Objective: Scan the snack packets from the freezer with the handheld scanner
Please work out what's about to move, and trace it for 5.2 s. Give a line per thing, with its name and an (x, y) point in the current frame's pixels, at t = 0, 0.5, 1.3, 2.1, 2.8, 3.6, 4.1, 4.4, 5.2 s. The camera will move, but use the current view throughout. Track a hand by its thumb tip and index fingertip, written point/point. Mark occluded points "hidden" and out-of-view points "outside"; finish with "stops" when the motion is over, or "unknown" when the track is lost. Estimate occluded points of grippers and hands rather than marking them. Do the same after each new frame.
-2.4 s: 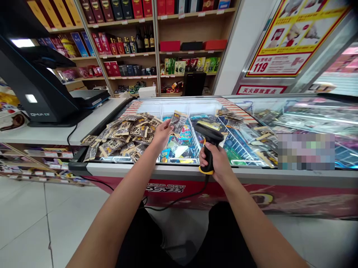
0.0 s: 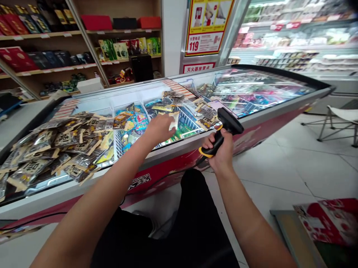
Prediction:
black and yellow barcode scanner: (225, 128) (234, 133) (183, 114) (152, 121) (148, 122) (159, 117) (172, 114) (194, 109) (187, 109)
brown and tan snack packet: (208, 119) (206, 119) (142, 106) (130, 105) (133, 107) (92, 123) hidden hidden hidden
brown and tan snack packet: hidden hidden hidden hidden hidden hidden (159, 113) (159, 113) (135, 94)
left hand: (175, 130)/(174, 126) (207, 126)/(199, 117) (144, 113)/(138, 120) (139, 117)/(137, 113) (140, 119)/(138, 115) (94, 118)/(104, 119) (118, 126)/(116, 119) (159, 124)/(157, 113) (145, 105)/(141, 105)
right hand: (220, 125)/(216, 129) (228, 129)/(224, 133) (174, 117)/(177, 118) (144, 123)/(149, 126) (139, 127)/(145, 131) (154, 118)/(155, 122) (167, 113)/(167, 117) (192, 108)/(190, 110) (184, 109)/(182, 112)

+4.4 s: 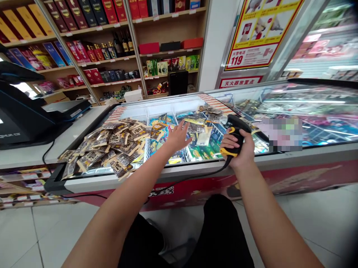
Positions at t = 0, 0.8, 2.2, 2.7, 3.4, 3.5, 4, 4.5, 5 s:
black and yellow barcode scanner: (237, 130) (229, 129) (186, 140) (232, 124) (246, 128) (267, 133) (308, 134) (295, 131) (273, 124)
brown and tan snack packet: (195, 127) (175, 108) (165, 115) (131, 115) hidden hidden hidden hidden hidden
brown and tan snack packet: (243, 124) (243, 124) (243, 124) (243, 124) (243, 124) (243, 124) (249, 127) (245, 116) (169, 116)
left hand: (192, 138)/(190, 126) (180, 118)/(176, 117) (171, 123)/(165, 122) (133, 118)/(133, 117) (166, 130)/(164, 127) (192, 137)/(190, 133) (255, 138)/(248, 124) (242, 120)/(236, 122) (174, 112)/(170, 118)
right hand: (236, 129)/(232, 130) (226, 129)/(222, 132) (176, 144)/(181, 147) (227, 122)/(226, 126) (244, 123)/(240, 131) (266, 126)/(258, 134) (306, 129)/(294, 136) (290, 129)/(282, 134) (262, 125)/(261, 129)

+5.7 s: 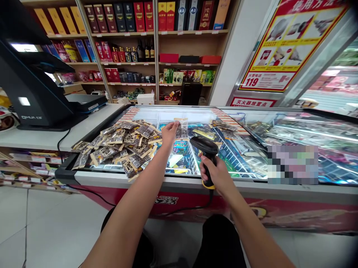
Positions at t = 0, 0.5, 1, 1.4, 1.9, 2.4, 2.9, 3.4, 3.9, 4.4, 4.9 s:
black and yellow barcode scanner: (206, 153) (206, 152) (227, 148) (227, 148) (256, 130) (246, 131) (246, 133) (229, 127) (203, 129) (198, 133) (209, 130)
brown and tan snack packet: (181, 128) (181, 127) (173, 117) (158, 134) hidden hidden hidden hidden hidden hidden hidden
brown and tan snack packet: hidden hidden hidden hidden hidden (219, 130) (193, 116) (187, 124) (182, 123) (181, 122) (182, 119)
left hand: (180, 120)/(179, 124) (180, 119)/(180, 123) (174, 119)/(178, 121) (159, 131)/(158, 131) (202, 138)/(201, 132) (211, 127)/(213, 126) (192, 123)/(192, 125) (187, 131)/(184, 133) (182, 126)/(179, 127) (182, 127)/(179, 128) (181, 125)/(181, 125)
right hand: (198, 155)/(199, 159) (198, 153)/(200, 156) (222, 147)/(221, 149) (221, 146)/(221, 149) (256, 127)/(253, 128) (246, 129)/(240, 132) (244, 129)/(242, 131) (223, 123)/(224, 128) (196, 132)/(196, 134) (194, 134)/(194, 138) (202, 130)/(200, 131)

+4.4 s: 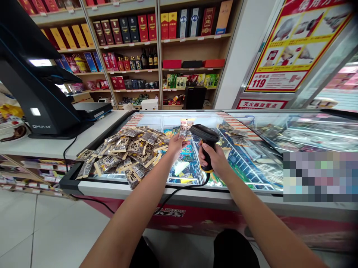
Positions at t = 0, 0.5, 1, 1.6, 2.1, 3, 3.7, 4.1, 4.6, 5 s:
black and yellow barcode scanner: (205, 141) (216, 138) (226, 139) (239, 134) (263, 132) (259, 132) (223, 120) (211, 131) (205, 135) (203, 137)
brown and tan snack packet: (186, 128) (187, 126) (159, 121) hidden hidden hidden hidden hidden hidden hidden
brown and tan snack packet: hidden hidden hidden hidden (229, 131) (199, 127) (178, 119) (173, 117) (179, 119) (179, 118)
left hand: (187, 134)/(184, 134) (186, 131)/(185, 132) (155, 123)/(156, 121) (171, 131)/(172, 128) (238, 141)/(237, 133) (206, 133)/(198, 130) (181, 123)/(176, 120) (178, 120)/(168, 115) (184, 125)/(176, 117) (181, 126)/(173, 117)
right hand: (201, 143)/(200, 146) (209, 138)/(207, 139) (219, 134)/(220, 140) (233, 128)/(232, 134) (270, 128)/(264, 132) (257, 131)/(255, 133) (213, 125)/(217, 122) (202, 134)/(203, 137) (200, 134)/(202, 141) (198, 136)/(203, 142)

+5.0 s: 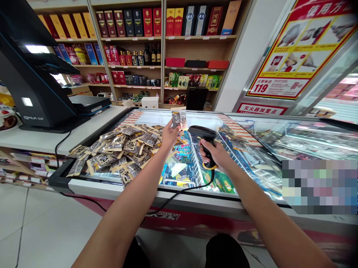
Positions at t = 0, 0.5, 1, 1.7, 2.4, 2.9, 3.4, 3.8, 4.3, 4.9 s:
black and yellow barcode scanner: (204, 140) (204, 140) (203, 140) (205, 140) (259, 128) (268, 130) (257, 129) (255, 131) (243, 129) (203, 136)
brown and tan snack packet: hidden hidden hidden hidden hidden hidden hidden (200, 123) (185, 126) (182, 126)
left hand: (181, 126)/(173, 117) (174, 124)/(168, 118) (172, 125)/(166, 118) (175, 122)/(171, 115) (173, 135)/(175, 134) (229, 147)/(237, 137) unknown
right hand: (199, 139)/(203, 145) (197, 139)/(204, 146) (197, 140)/(203, 147) (198, 139)/(201, 144) (249, 124)/(248, 130) (271, 132)/(262, 132) (258, 129)/(252, 131) (250, 128)/(247, 133) (230, 126)/(232, 130) (201, 136)/(199, 141)

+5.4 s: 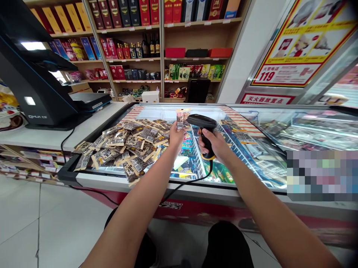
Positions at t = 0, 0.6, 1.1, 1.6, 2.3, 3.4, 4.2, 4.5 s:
black and yellow barcode scanner: (204, 128) (203, 127) (201, 128) (211, 125) (253, 118) (266, 119) (214, 111) (196, 127)
brown and tan snack packet: hidden hidden hidden hidden hidden (214, 125) (174, 110) (172, 107)
left hand: (186, 127)/(182, 119) (187, 127)/(181, 119) (186, 126)/(181, 121) (185, 124)/(184, 116) (167, 126)/(171, 124) (216, 127)/(210, 120) (175, 111)/(171, 110) (173, 112)/(170, 112)
right hand: (200, 128)/(200, 134) (199, 128)/(201, 135) (198, 129)/(200, 136) (206, 122)/(205, 128) (252, 109)/(243, 119) (273, 117)/(257, 122) (208, 110)/(208, 117) (192, 125)/(193, 132)

